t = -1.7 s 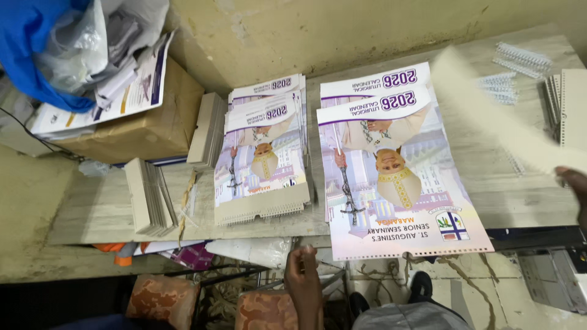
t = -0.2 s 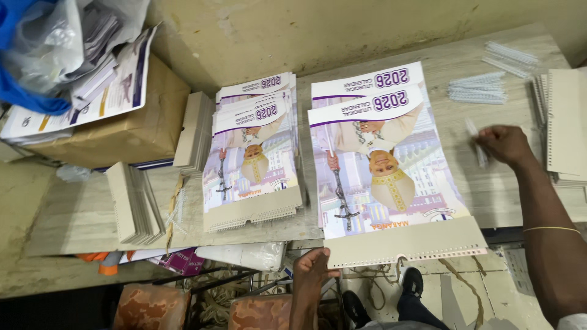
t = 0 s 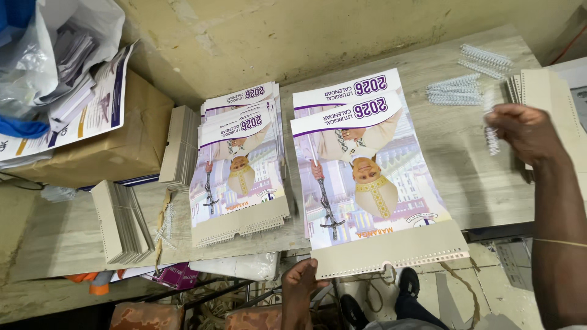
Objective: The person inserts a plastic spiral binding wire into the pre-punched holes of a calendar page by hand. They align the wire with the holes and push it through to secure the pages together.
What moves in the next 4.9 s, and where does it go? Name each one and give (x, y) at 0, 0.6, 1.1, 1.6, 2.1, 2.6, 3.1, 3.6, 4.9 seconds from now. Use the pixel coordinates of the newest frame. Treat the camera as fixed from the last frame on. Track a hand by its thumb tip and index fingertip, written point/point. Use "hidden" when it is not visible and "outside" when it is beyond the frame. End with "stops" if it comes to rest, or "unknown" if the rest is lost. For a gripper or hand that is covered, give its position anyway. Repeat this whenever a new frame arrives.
punched cardboard strip: (389, 251) (388, 249) (388, 246) (388, 248) (377, 251) (395, 244) (390, 249) stops
white spiral binding wire: (491, 121) (466, 141) (459, 141) (457, 172) (406, 217) (340, 274) (357, 265) (350, 274) (351, 268)
white spiral binding wire: (491, 121) (453, 143) (459, 141) (454, 162) stops
left hand: (314, 264)/(317, 261) (314, 265)/(318, 263) (315, 264)/(319, 270) (314, 266)/(320, 263) (319, 264)/(325, 268) (320, 263)/(327, 259) (319, 265)/(328, 267) (321, 263)/(329, 258) (342, 269)/(337, 266)
right hand: (480, 129)/(478, 127) (454, 151)/(476, 147) (473, 146)/(477, 137) (458, 179)/(459, 171) (401, 235)/(394, 237) (341, 286)/(339, 282) (350, 283)/(362, 304) (340, 281)/(343, 293) (374, 262)/(371, 292)

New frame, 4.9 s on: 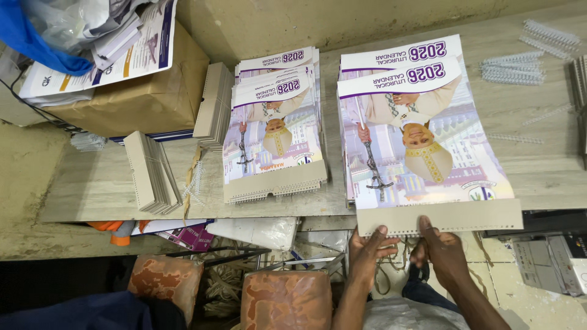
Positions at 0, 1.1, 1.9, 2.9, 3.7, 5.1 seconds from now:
2026 liturgical calendar: (417, 145) (411, 145) (410, 145) (405, 142) (273, 143) (271, 136)
2026 liturgical calendar: (400, 56) (400, 56) (400, 56) (400, 56) (400, 56) (404, 125)
punched cardboard strip: (439, 218) (424, 216) (427, 215) (427, 210) (272, 188) (271, 182)
white spiral binding wire: (393, 233) (379, 230) (385, 230) (387, 226) (246, 203) (245, 197)
white spiral binding wire: (515, 138) (464, 231) (472, 228) (468, 223) (296, 193) (292, 189)
left hand: (385, 232)/(374, 232) (427, 225)/(437, 242) (444, 234)/(444, 240) (442, 226)/(441, 233) (238, 203)/(244, 208) (361, 182)/(361, 185)
right hand: (419, 228)/(412, 257) (463, 246)/(448, 237) (461, 255)/(460, 258) (478, 218)/(479, 234) (299, 194)/(299, 206) (501, 206)/(485, 224)

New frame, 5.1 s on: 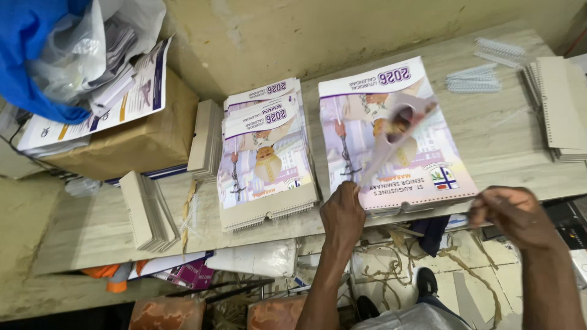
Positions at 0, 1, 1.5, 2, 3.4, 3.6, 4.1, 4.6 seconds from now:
2026 liturgical calendar: (390, 138) (421, 152) (407, 165) (402, 160) stops
punched cardboard strip: (559, 103) (545, 100) (457, 218) (445, 220) (429, 221) stops
white spiral binding wire: (517, 116) (517, 116) (517, 116) (517, 116) hidden (520, 157) (401, 249) (397, 248)
left hand: (355, 193)/(356, 196) (411, 244)/(388, 230) (370, 246)/(372, 256) (358, 245)/(367, 261) (359, 245)/(368, 249) (363, 246)/(371, 256) (367, 248)/(374, 257) (378, 256)/(378, 247)
right hand: (488, 202)/(477, 221) outside/(574, 130) (527, 202)/(521, 200) (525, 214)/(522, 215) (499, 123)/(513, 128) (539, 132)/(538, 153) (391, 257)/(392, 272) (398, 255)/(392, 269)

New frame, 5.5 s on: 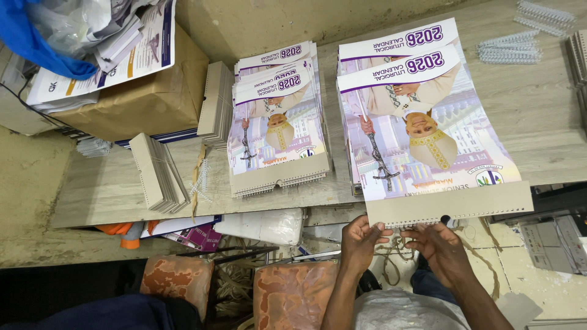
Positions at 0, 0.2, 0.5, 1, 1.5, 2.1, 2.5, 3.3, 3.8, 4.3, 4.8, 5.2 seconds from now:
2026 liturgical calendar: (420, 133) (421, 133) (419, 128) (416, 123) (404, 134) (409, 131) (409, 132) (410, 132) (411, 129) (414, 123) stops
punched cardboard strip: (449, 205) (449, 204) (451, 193) (435, 191) (425, 205) (429, 202) (429, 203) (429, 200) (428, 199) (431, 192) (434, 190) (426, 191)
white spiral binding wire: (408, 224) (405, 223) (406, 213) (395, 211) (384, 224) (389, 219) (389, 220) (388, 217) (387, 216) (390, 210) (390, 207) (384, 207)
white spiral binding wire: hidden hidden hidden hidden hidden hidden hidden hidden hidden (507, 127) (543, 119) (470, 199)
bunch of white spiral wires: (509, 50) (509, 50) (509, 50) (509, 50) (510, 43) (494, 76) (489, 102) (495, 107) (524, 47) (527, 58) stops
left hand: (384, 229)/(385, 223) (382, 227)/(384, 223) (386, 217)/(383, 213) (404, 208)/(417, 220) (389, 222)/(389, 223) (394, 217)/(401, 224) (393, 218)/(398, 227) (391, 214)/(399, 221) (392, 213)/(400, 218) (396, 208)/(405, 214) (400, 205)/(405, 214) (437, 195)/(443, 208)
right hand: (422, 233)/(426, 238) (424, 223)/(437, 234) (426, 208)/(431, 213) (527, 209)/(506, 225) (482, 78)/(504, 49) (471, 103)/(495, 71) (484, 84)/(494, 64) (479, 138)/(466, 134) (523, 59)/(513, 69) (514, 133)/(513, 136) (536, 137)/(525, 145) (486, 220)/(465, 204)

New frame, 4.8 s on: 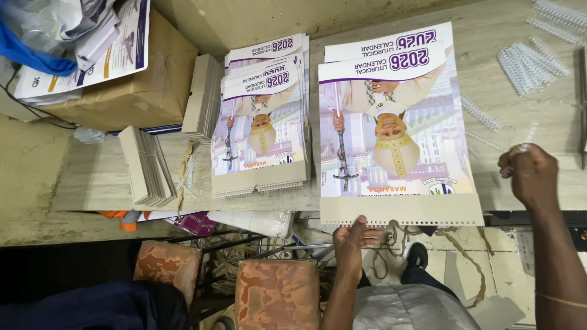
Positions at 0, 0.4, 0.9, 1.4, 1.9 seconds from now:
white spiral binding wire: (527, 142) (434, 225) (424, 224) (422, 224) (443, 220)
left hand: (365, 223)/(371, 231) (401, 217)/(411, 227) (402, 218)/(411, 218) (414, 228)/(416, 233) (421, 226)/(412, 233)
right hand: (518, 160)/(506, 168) (446, 247)/(427, 229) (426, 246)/(412, 233) (422, 235)/(421, 220) (441, 224)/(434, 231)

